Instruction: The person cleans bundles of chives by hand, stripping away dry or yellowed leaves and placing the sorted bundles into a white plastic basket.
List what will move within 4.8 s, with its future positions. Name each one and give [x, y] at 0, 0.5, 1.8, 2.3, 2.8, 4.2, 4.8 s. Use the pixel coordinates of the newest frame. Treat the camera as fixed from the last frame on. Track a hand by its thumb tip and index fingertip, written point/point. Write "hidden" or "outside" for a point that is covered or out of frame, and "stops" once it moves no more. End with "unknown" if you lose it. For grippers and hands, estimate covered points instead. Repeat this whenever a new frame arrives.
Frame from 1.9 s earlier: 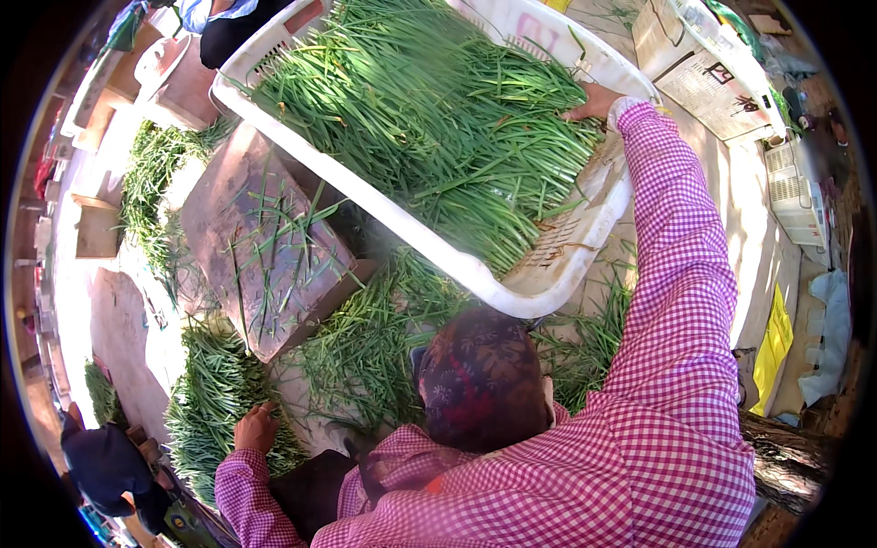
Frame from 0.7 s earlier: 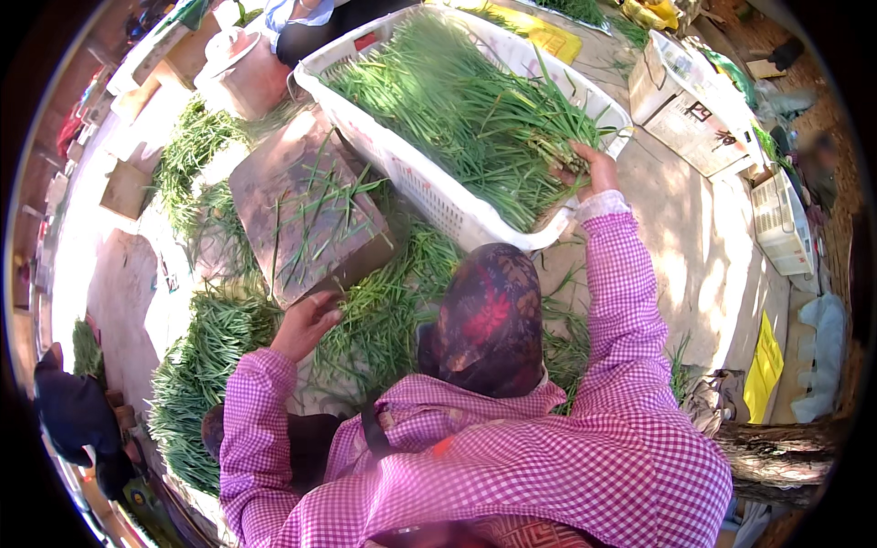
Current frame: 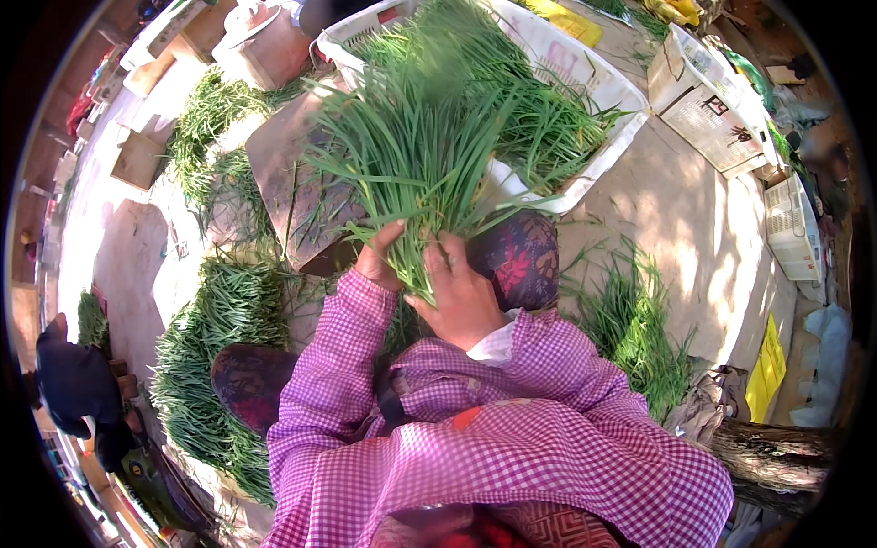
bundle of green chives: [415, 164] [424, 177] [424, 180] [366, 191] [274, 173] [247, 131] [230, 167]
left hand: [395, 218]/[425, 208] [401, 236]/[419, 238] [399, 232]/[423, 228] [347, 245]/[388, 224] [328, 255]/[304, 220] [297, 164]/[281, 144] [288, 167]/[272, 141]
right hand: [415, 298]/[429, 232] [575, 138]/[570, 152] [516, 154]/[507, 154] [413, 190]/[401, 190] [324, 170]/[309, 153] [271, 126]/[271, 111] [230, 171]/[224, 129]

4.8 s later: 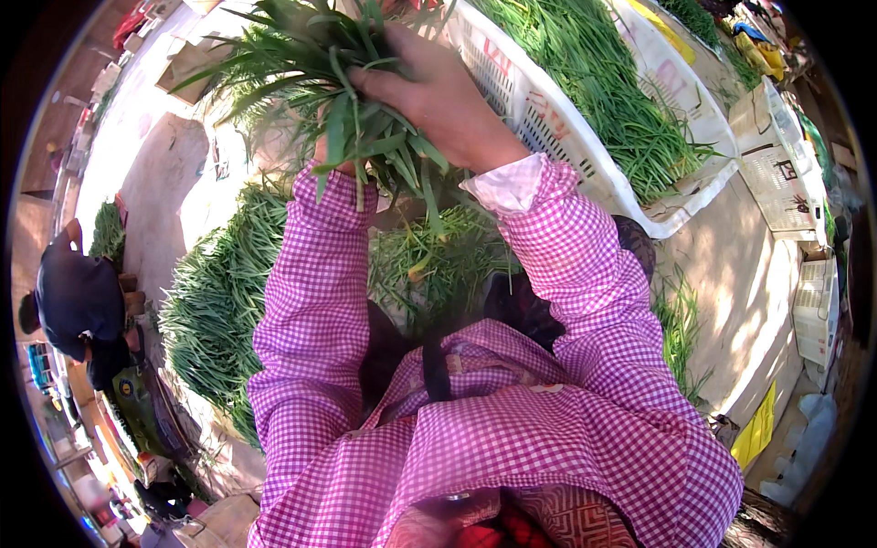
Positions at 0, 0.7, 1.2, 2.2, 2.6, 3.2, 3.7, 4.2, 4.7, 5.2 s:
bundle of green chives: [336, 82] [279, 154] [236, 195] [228, 214] [216, 231] [225, 261] [219, 264] [286, 246] [254, 243] [264, 241]
left hand: [399, 103]/[384, 69] [246, 130]/[243, 118] [161, 211]/[162, 199] [156, 259]/[157, 239] [143, 255]/[143, 243] [158, 250]/[160, 238] [169, 242]/[173, 232] [283, 217]/[276, 188] [173, 227]/[179, 213] [179, 232]/[185, 220]
right hand: [355, 84]/[352, 34] [360, 201]/[371, 131] [562, 100]/[544, 108] [418, 196]/[416, 166] [425, 205]/[441, 208] [442, 247]/[437, 241] [391, 179]/[381, 194] [361, 236]/[361, 250] [404, 182]/[403, 199] [378, 207]/[347, 215]

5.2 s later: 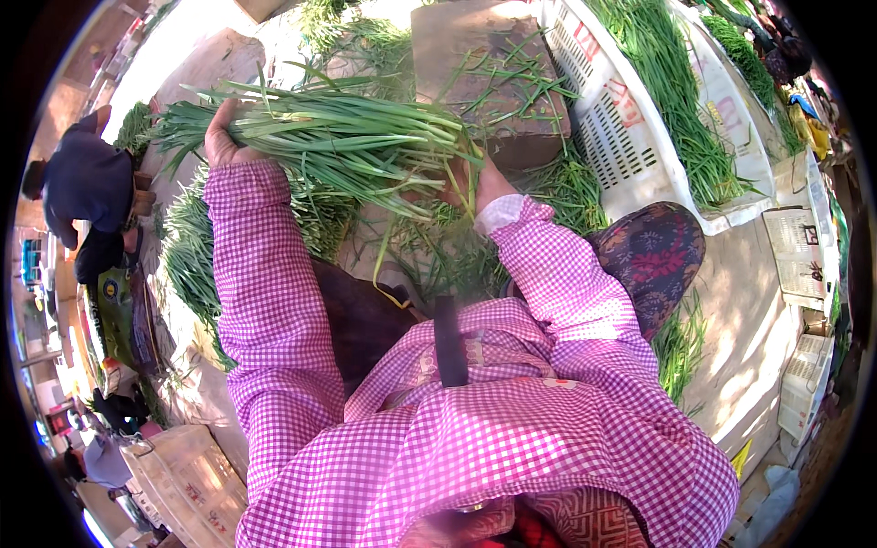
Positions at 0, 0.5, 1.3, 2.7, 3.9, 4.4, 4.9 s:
bundle of green chives: [318, 137] [290, 124] [264, 109] [286, 103] [312, 104] [280, 104] [280, 108]
left hand: [234, 99]/[242, 94] [201, 107]/[209, 93] [179, 154]/[190, 146] [191, 133]/[206, 122] [213, 96]/[222, 88] [179, 125]/[184, 116] [177, 126]/[181, 114]
right hand: [459, 125]/[421, 128] [466, 103]/[418, 116] [507, 101]/[519, 97] [422, 156]/[431, 147] [432, 132]/[428, 155] [499, 93]/[496, 89] [515, 103]/[519, 98]

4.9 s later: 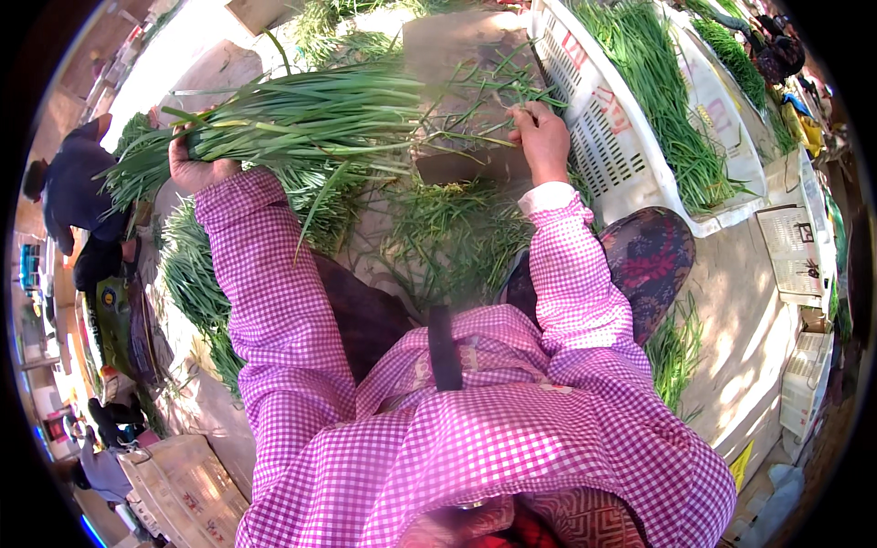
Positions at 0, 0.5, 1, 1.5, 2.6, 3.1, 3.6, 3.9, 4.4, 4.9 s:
bundle of green chives: [278, 121] [286, 142] [267, 165] [280, 159] [282, 164] [320, 140] [312, 129] [308, 139] [326, 145] [314, 145]
left hand: [179, 136]/[183, 124] [173, 138]/[173, 127] [174, 156]/[169, 139] [191, 152]/[188, 135] [173, 149]/[171, 138] [226, 111]/[234, 103] [220, 110]/[225, 102] [228, 111]/[233, 106] [252, 104]/[257, 104] [244, 113]/[254, 115]
right hand: [505, 115]/[509, 110] [455, 141]/[452, 130] [440, 145]/[438, 126] [465, 140]/[468, 134] [491, 131]/[501, 106] [441, 141]/[422, 138] [454, 134]/[450, 134] [505, 97]/[502, 99] [517, 96]/[513, 94] [395, 169]/[398, 134]

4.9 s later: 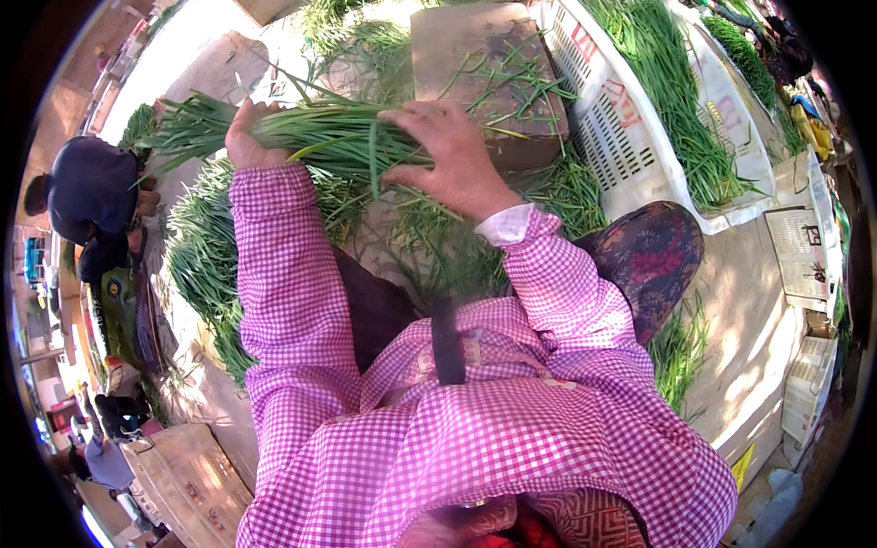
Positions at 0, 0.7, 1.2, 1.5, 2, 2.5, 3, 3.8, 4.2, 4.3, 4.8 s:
bundle of green chives: [315, 134] [288, 119] [327, 120] [325, 119] [324, 112] [299, 121] [273, 125] stops
left hand: [245, 104]/[255, 105] [200, 148]/[205, 144] [240, 113]/[244, 112] [234, 119]/[241, 115] [232, 120]/[238, 113] [204, 136]/[208, 131] [176, 168]/[180, 157] [174, 158]/[181, 148] [175, 162]/[182, 153] [176, 163]/[182, 152] [172, 168]/[177, 160]
right hand: [397, 158]/[399, 123] [526, 96]/[521, 88] [410, 143]/[401, 133] [409, 162]/[400, 143] [446, 127]/[427, 108] [436, 161]/[416, 161] [508, 120]/[507, 98] [417, 149]/[417, 142] [478, 139]/[479, 114] [446, 166]/[439, 129] [472, 130]/[465, 125]

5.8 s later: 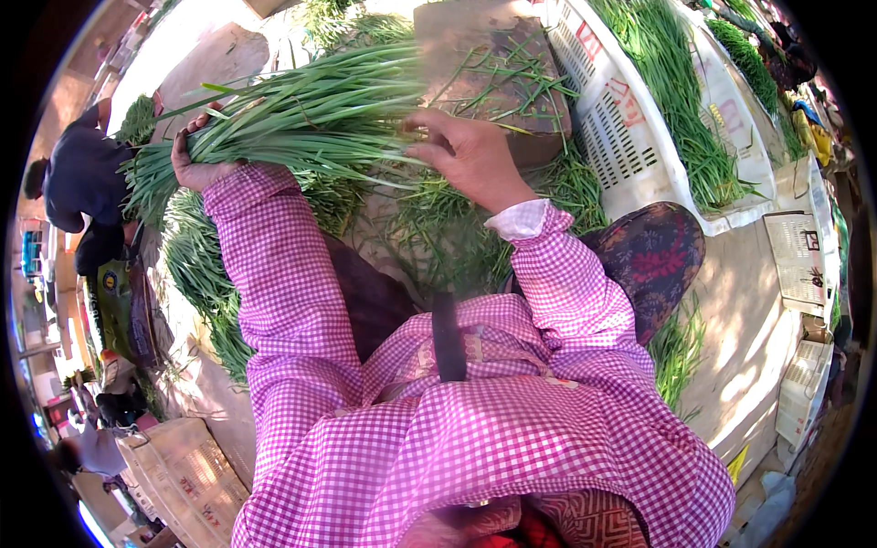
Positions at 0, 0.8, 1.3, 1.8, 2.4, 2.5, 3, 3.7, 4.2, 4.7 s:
bundle of green chives: [281, 121] [284, 123] [282, 120] [291, 118] [296, 119] [293, 115] [291, 117] [308, 131] [288, 124] [298, 120]
left hand: [180, 139]/[186, 133] [183, 132]/[189, 127] [184, 136]/[189, 131] [193, 127]/[201, 124] [192, 134]/[197, 130] [187, 142]/[191, 136] [185, 144]/[190, 138] [194, 128]/[202, 121] [180, 149]/[187, 138] [189, 137]/[195, 130]
right hand: [417, 147]/[418, 126] [438, 132]/[436, 130] [454, 132]/[449, 115] [490, 103]/[481, 101] [521, 84]/[506, 94] [500, 95]/[488, 104] [496, 95]/[488, 90] [435, 129]/[421, 120] [480, 105]/[478, 99] [462, 109]/[456, 107]

